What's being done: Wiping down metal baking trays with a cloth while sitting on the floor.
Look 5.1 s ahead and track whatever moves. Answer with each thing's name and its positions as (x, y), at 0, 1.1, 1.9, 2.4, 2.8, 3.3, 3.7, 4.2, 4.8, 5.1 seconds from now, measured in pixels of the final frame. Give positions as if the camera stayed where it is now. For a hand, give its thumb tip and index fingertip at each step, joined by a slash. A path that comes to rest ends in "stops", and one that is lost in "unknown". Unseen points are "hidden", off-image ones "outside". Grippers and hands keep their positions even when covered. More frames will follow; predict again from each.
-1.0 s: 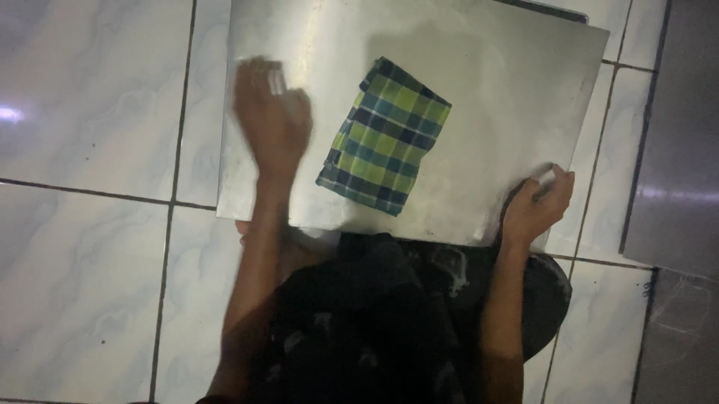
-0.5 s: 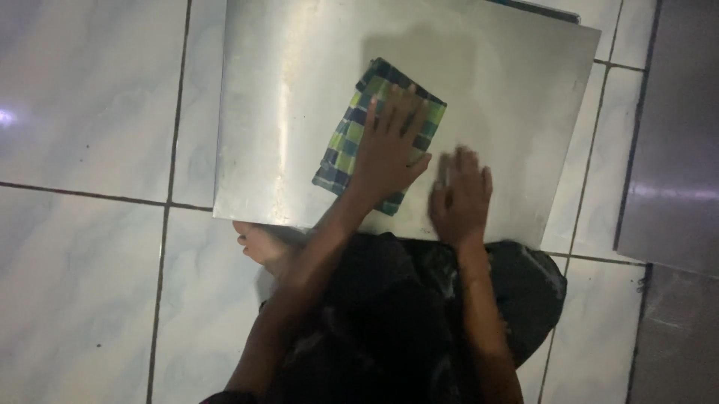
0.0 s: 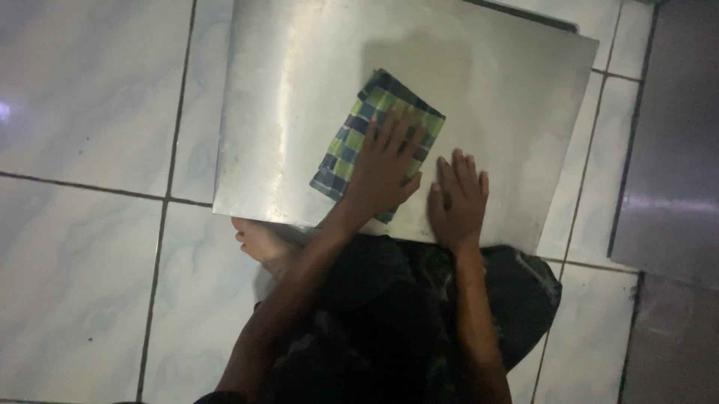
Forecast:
green and blue plaid cloth: (377, 146) (389, 93) (319, 84) (329, 167) (368, 198) (387, 182) (401, 160) (405, 136) (390, 153) (384, 165)
left hand: (423, 172)/(426, 126) (435, 97)/(445, 55) (351, 85)/(355, 39) (359, 176)/(368, 135) (414, 215)/(430, 185) (434, 193)/(451, 162) (443, 162)/(457, 133) (445, 136)/(458, 106) (433, 157)/(445, 119) (429, 172)/(436, 134)
right hand: (433, 186)/(441, 159) (441, 185)/(446, 158) (437, 189)/(443, 162) (435, 188)/(441, 162) (441, 187)/(446, 161) (447, 187)/(454, 157) (442, 186)/(464, 157) (440, 189)/(454, 161) stops

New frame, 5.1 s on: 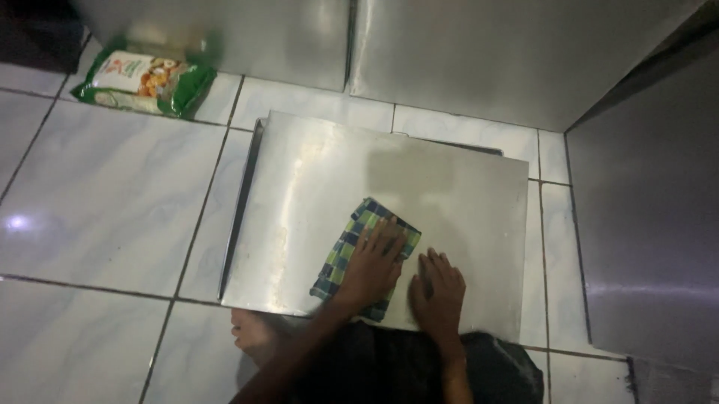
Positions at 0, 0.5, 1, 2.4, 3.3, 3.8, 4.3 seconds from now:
green and blue plaid cloth: (366, 259) (363, 263) (364, 254) (377, 184) (365, 213) (359, 232) (352, 260)
left hand: (403, 263)/(406, 232) (380, 323)/(391, 272) (384, 296)/(391, 265) (407, 193)/(406, 160) (385, 226)/(382, 195) (376, 249)/(372, 223) (371, 286)/(361, 253)

